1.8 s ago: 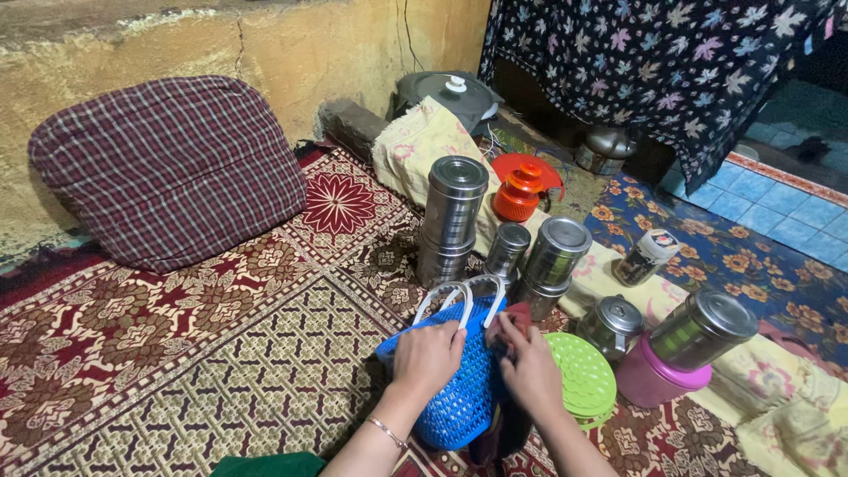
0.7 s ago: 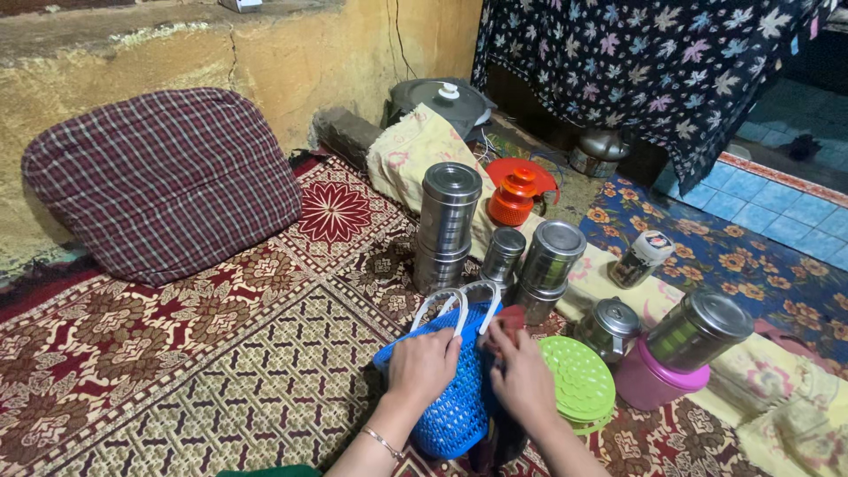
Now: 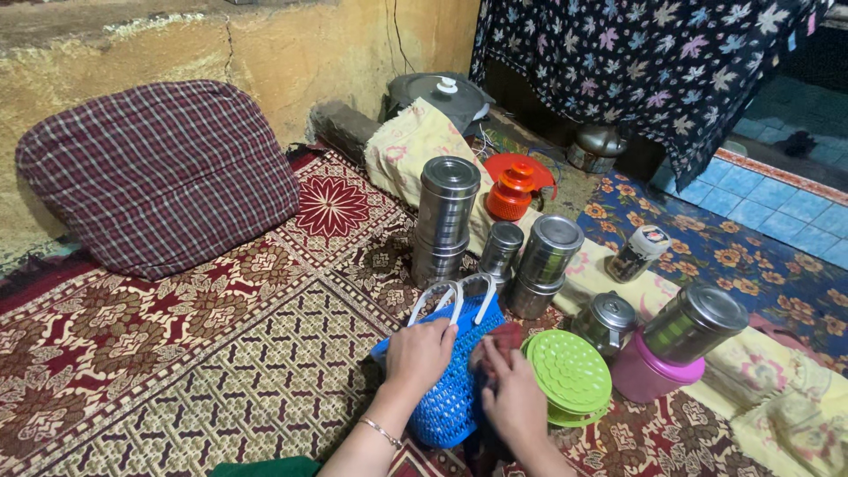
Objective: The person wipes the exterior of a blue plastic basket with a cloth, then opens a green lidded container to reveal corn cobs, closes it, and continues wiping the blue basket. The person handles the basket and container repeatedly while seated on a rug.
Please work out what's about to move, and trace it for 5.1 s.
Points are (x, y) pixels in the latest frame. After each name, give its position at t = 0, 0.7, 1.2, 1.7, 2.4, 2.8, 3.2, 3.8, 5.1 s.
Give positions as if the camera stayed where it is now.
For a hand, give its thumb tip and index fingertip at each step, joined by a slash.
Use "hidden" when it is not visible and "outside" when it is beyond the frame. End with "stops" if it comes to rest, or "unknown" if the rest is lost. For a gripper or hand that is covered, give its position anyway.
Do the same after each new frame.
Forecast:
blue plastic basket: (445, 368) (455, 362) (460, 364) (459, 360) (460, 360) (464, 357) (460, 356) (458, 360) (443, 351)
dark red patterned cloth: (496, 352) (460, 365) (448, 364) (436, 376) (439, 372) (437, 367) (435, 362) (444, 357) (490, 337)
left hand: (456, 325)/(446, 335) (441, 326)/(445, 325) (438, 317)/(447, 321) (432, 310)/(449, 322) (434, 304)/(451, 317) (436, 304)/(449, 318) (431, 303)/(447, 317) (431, 304)/(444, 308) (459, 339)/(435, 298)
right hand: (489, 393)/(488, 338) (459, 413)/(446, 353) (444, 405)/(438, 343) (432, 424)/(415, 366) (432, 417)/(430, 361) (433, 419)/(424, 358) (431, 409)/(421, 356) (442, 400)/(430, 347) (486, 371)/(480, 329)

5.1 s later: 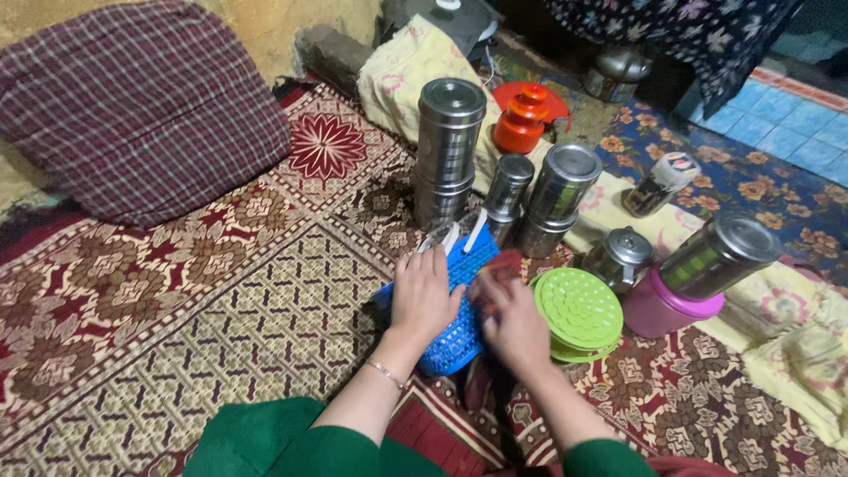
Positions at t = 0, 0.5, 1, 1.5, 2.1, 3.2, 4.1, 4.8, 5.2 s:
dark red patterned cloth: (496, 285) (519, 274) (516, 288) (476, 300) (477, 324) (523, 309) (523, 305) (478, 303) (470, 289)
left hand: (463, 287)/(438, 245) (465, 286)/(450, 244) (455, 278)/(447, 245) (441, 270)/(446, 249) (447, 276)/(453, 248) (439, 274)/(446, 245) stops
right hand: (491, 319)/(485, 277) (508, 301)/(510, 262) (504, 302)/(514, 269) (476, 347)/(461, 299) (490, 371)/(460, 332) (513, 340)/(513, 299) (519, 301)/(528, 298) (477, 301)/(477, 288) (452, 311)/(454, 291)

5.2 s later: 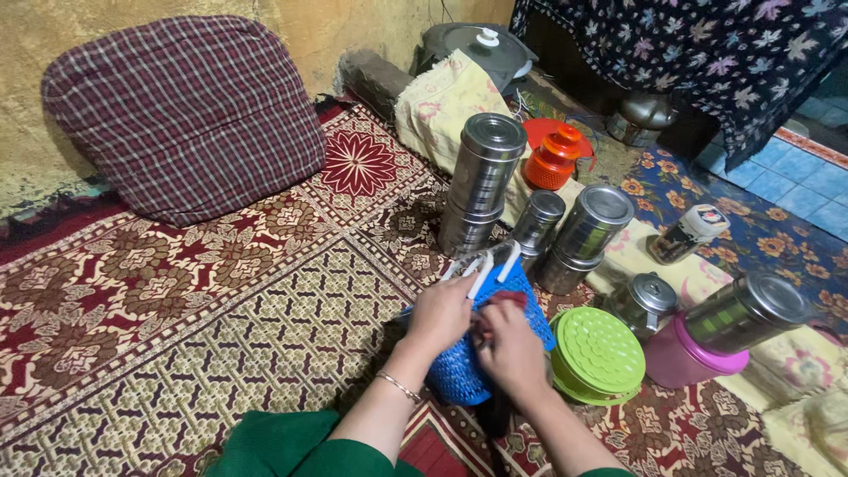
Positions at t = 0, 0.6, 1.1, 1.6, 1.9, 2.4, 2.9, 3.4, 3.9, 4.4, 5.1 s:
dark red patterned cloth: (498, 313) (521, 342) (528, 324) (542, 320) (525, 309) (507, 328) (490, 335) (493, 355) (492, 357) (515, 338) (553, 352)
left hand: (467, 298)/(478, 274) (474, 307)/(480, 279) (478, 309)/(483, 278) (479, 308)/(485, 278) (490, 309)/(490, 288) (472, 295)/(485, 283) (469, 298)/(485, 287) (477, 307)/(485, 290) (478, 307)/(488, 290) (414, 309)/(439, 280) (474, 304)/(475, 290)
right hand: (478, 333)/(482, 314) (514, 337)/(526, 331) (523, 311)/(534, 302) (545, 293)/(560, 282) (521, 303)/(527, 295) (495, 354)/(492, 329) (478, 372)/(471, 350) (481, 387)/(481, 368) (481, 389)/(480, 370) (502, 353)/(509, 339) (544, 345)/(549, 332)

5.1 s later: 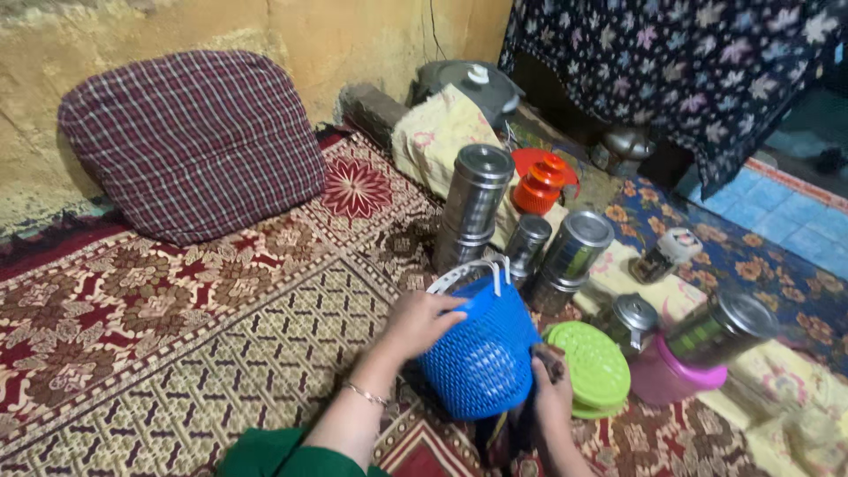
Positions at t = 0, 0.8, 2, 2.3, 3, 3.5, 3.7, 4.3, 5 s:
blue plastic basket: (477, 347) (467, 327) (464, 329) (469, 332) stops
dark red patterned cloth: (542, 366) (535, 338) (513, 297) (510, 316) (512, 307) (508, 322) (511, 342) (507, 319) (515, 323)
left hand: (465, 316)/(466, 303) (462, 289)/(464, 268) (475, 283)/(475, 274) (485, 289)/(483, 278) (496, 296)/(493, 282) (496, 295)/(494, 280) (493, 295)/(490, 283) (496, 300)/(495, 284) (498, 302)/(495, 286)
right hand: (534, 359)/(538, 346) (539, 322)/(541, 319) (510, 317)/(513, 292) (512, 345)/(511, 316) (513, 333)/(507, 314) (511, 340)/(506, 316) (511, 346)/(508, 327) (508, 330)/(508, 314) (511, 333)/(510, 319)

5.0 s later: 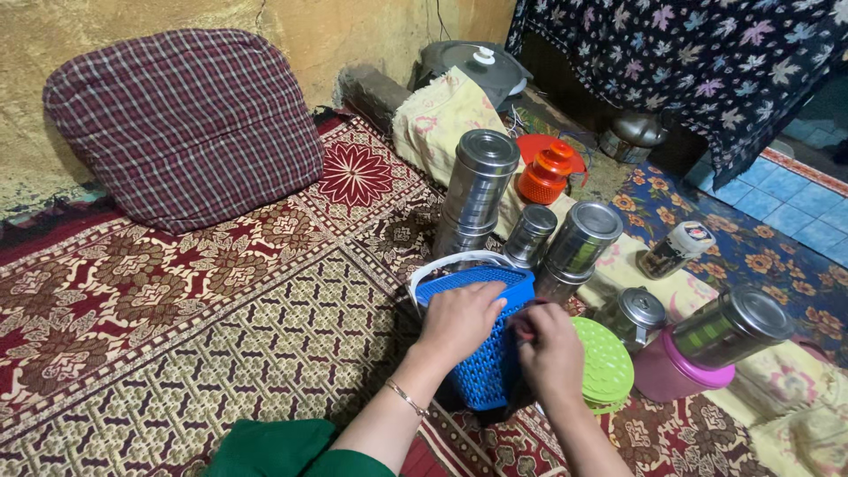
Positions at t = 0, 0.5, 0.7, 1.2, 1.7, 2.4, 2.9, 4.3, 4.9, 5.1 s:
blue plastic basket: (474, 335) (476, 336) (476, 338) (477, 334) (475, 332) (475, 331) (479, 333) (477, 313) stops
dark red patterned cloth: (522, 323) (521, 320) (531, 318) (531, 312) (509, 318) (505, 325) (501, 331) (514, 357) (505, 313) (515, 290)
left hand: (505, 301)/(501, 284) (504, 300)/(502, 283) (504, 303)/(501, 286) (494, 299)/(497, 282) (494, 294)/(499, 281) (492, 289)/(495, 275) (496, 295)/(505, 280) (462, 269)/(459, 259) (471, 273)/(467, 260) (480, 277)/(475, 263)
right hand: (518, 334)/(517, 319) (520, 324)/(517, 312) (526, 322)/(523, 311) (524, 315)/(533, 298) (502, 326)/(505, 316) (502, 337)/(502, 319) (494, 346)/(492, 321) (518, 360)/(521, 344) (505, 322)/(503, 306) (520, 302)/(519, 282)

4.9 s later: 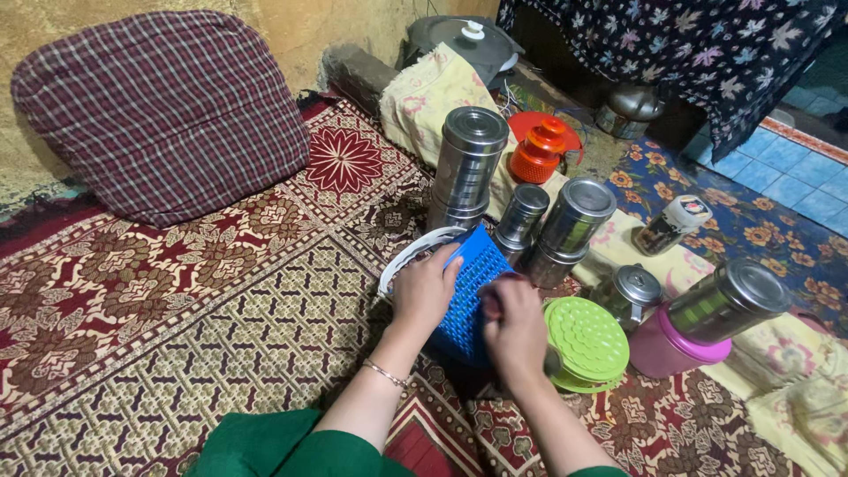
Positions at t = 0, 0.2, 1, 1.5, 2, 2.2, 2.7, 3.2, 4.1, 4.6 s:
blue plastic basket: (464, 297) (464, 299) (475, 302) (454, 323) (437, 317) (435, 320) (448, 319) (449, 319) (448, 322) (442, 319)
dark red patterned cloth: (496, 298) (506, 275) (533, 288) (523, 299) (485, 301) (486, 279) (514, 326) (511, 306) (503, 286) (506, 311)
left hand: (460, 259)/(456, 246) (469, 263)/(465, 249) (461, 299)/(466, 265) (462, 274)/(454, 260) (451, 258)/(446, 247) (461, 264)/(454, 255) (468, 265)/(460, 254) (472, 263)/(462, 252) (481, 272)/(470, 258) (465, 263)/(454, 253)
right hand: (496, 308)/(493, 292) (511, 287)/(509, 266) (523, 280)/(538, 259) (513, 277)/(505, 269) (477, 343)/(469, 307) (482, 303)/(477, 273) (511, 338)/(517, 315) (506, 325)/(511, 305) (494, 299)/(500, 284) (501, 326)/(508, 305)

